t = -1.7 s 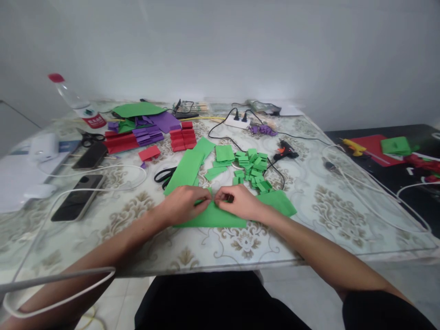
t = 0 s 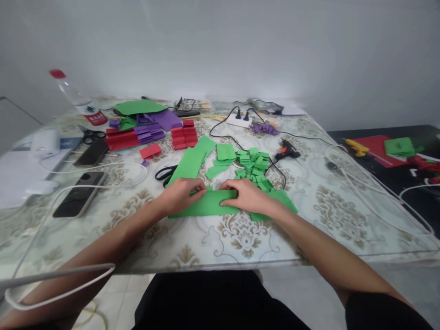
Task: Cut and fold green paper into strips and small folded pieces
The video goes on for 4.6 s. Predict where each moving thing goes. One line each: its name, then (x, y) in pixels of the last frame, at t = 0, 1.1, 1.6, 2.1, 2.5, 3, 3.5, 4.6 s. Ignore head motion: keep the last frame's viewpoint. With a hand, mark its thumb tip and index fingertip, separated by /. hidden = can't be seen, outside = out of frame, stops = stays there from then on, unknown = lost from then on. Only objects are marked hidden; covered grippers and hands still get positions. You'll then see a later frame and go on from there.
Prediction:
green paper sheet with lengthwise fold: (206, 204) (212, 198) (212, 197) (206, 211) (208, 211) (209, 212) (205, 231) (203, 229)
left hand: (205, 191)/(205, 194) (195, 186)/(195, 190) (190, 182)/(188, 185) (201, 195)/(204, 197) (208, 230)/(218, 213) (210, 240)/(216, 215) (199, 272)/(208, 239) (191, 218)/(195, 213)
right hand: (222, 204)/(219, 192) (224, 187)/(224, 191) (224, 189)/(223, 190) (220, 201)/(215, 196) (226, 226)/(214, 217) (227, 225)/(218, 210) (228, 279)/(218, 231) (228, 213)/(225, 210)

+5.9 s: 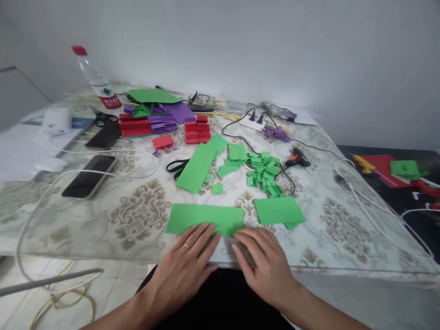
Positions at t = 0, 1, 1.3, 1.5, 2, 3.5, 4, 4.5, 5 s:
green paper sheet with lengthwise fold: (206, 218) (205, 220) (206, 221) (206, 222) (207, 220) (216, 219) stops
left hand: (218, 261)/(221, 236) (185, 259)/(194, 237) (182, 256)/(189, 235) (164, 252)/(173, 234) (193, 235)/(194, 240) (171, 200)/(160, 216) (175, 205)/(169, 218) (181, 208)/(174, 223) (183, 208)/(176, 222)
right hand: (237, 248)/(232, 238) (205, 264)/(215, 216) (205, 265)/(214, 216) (205, 264)/(214, 216) (203, 265)/(213, 217) (209, 267)/(211, 224) (207, 254)/(201, 229) (215, 241)/(206, 237) (217, 241)/(208, 233)

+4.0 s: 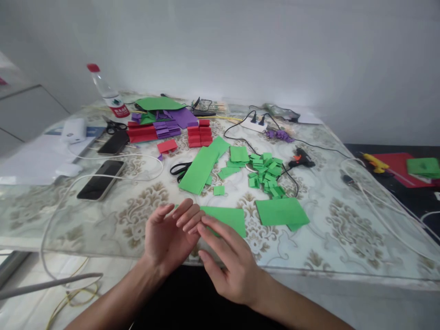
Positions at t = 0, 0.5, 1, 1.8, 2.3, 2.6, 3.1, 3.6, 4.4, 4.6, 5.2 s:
left hand: (177, 205)/(172, 218) (182, 208)/(176, 222) (183, 208)/(177, 221) (185, 209)/(180, 222) (187, 206)/(181, 220) (199, 215)/(195, 227) (206, 225)/(204, 229) (210, 237)/(207, 239) (206, 235)/(213, 237) (207, 234)/(213, 235) (205, 229)/(217, 222)
right hand: (207, 253)/(200, 228) (215, 240)/(205, 236) (217, 241)/(207, 231) (220, 237)/(204, 228) (219, 234)/(211, 229) (217, 237)/(214, 232) (226, 229)/(219, 226) (228, 227)/(227, 234) (218, 234)/(217, 236) (219, 235)/(218, 238) (215, 233)/(214, 234)

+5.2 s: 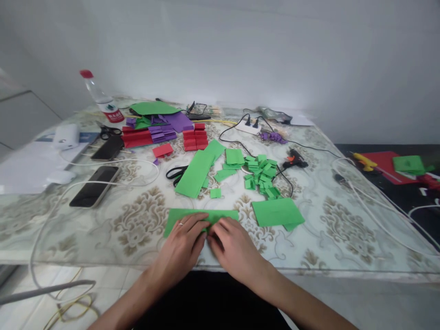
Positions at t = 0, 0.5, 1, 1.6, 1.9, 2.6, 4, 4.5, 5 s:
left hand: (202, 233)/(214, 225) (203, 232)/(212, 227) (203, 232)/(212, 227) (203, 232)/(212, 227) (203, 232)/(211, 226) (218, 236)/(219, 237) (161, 233)/(152, 240) (176, 228)/(163, 240) (161, 236)/(159, 244)
right hand: (212, 236)/(211, 238) (237, 236)/(236, 239) (229, 236)/(229, 240) (233, 236)/(235, 240) (246, 237)/(249, 244) (231, 234)/(230, 237) stops

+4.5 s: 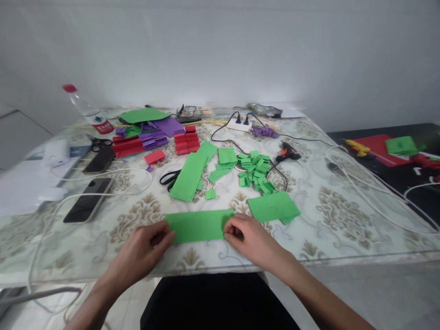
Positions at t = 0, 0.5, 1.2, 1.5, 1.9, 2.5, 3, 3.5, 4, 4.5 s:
left hand: (172, 234)/(160, 248) (157, 243)/(156, 252) (177, 232)/(182, 240) (203, 239)/(209, 241) (210, 238)/(210, 240) (179, 237)/(174, 243) (158, 238)/(150, 247) (188, 236)/(184, 243) (186, 234)/(182, 240) (185, 234)/(182, 241)
right hand: (229, 234)/(227, 237) (230, 234)/(228, 237) (230, 234)/(228, 237) (229, 234)/(228, 236) (230, 234)/(228, 236) (229, 234)/(229, 236) (230, 234)/(227, 236) (198, 240)/(199, 242) (220, 237)/(219, 241) (238, 237)/(238, 240)

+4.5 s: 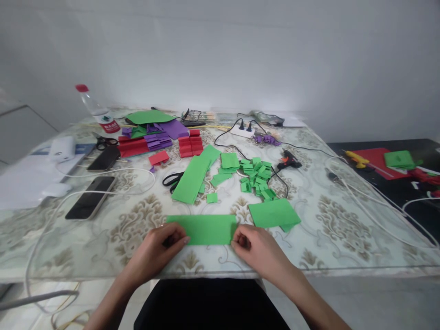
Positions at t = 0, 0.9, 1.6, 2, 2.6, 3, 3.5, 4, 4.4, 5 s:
green paper sheet with lengthwise fold: (201, 230) (201, 231) (202, 232) (202, 233) (204, 229) (210, 188) (215, 124) (215, 119) (217, 134) (234, 177)
left hand: (185, 237)/(182, 244) (187, 236)/(182, 243) (187, 236)/(182, 243) (187, 236)/(182, 243) (155, 222)/(156, 220) (190, 186)/(189, 178) (191, 115)/(189, 109) (176, 123)/(170, 91) (162, 107)/(162, 110) (197, 143)/(216, 160)
right hand: (238, 242)/(238, 245) (235, 230)/(231, 219) (234, 236)/(234, 223) (234, 237)/(235, 231) (239, 232)/(249, 240) (241, 176)/(248, 184) (239, 130)/(241, 121) (252, 117)/(259, 104) (321, 137)/(270, 109) (223, 159)/(217, 156)

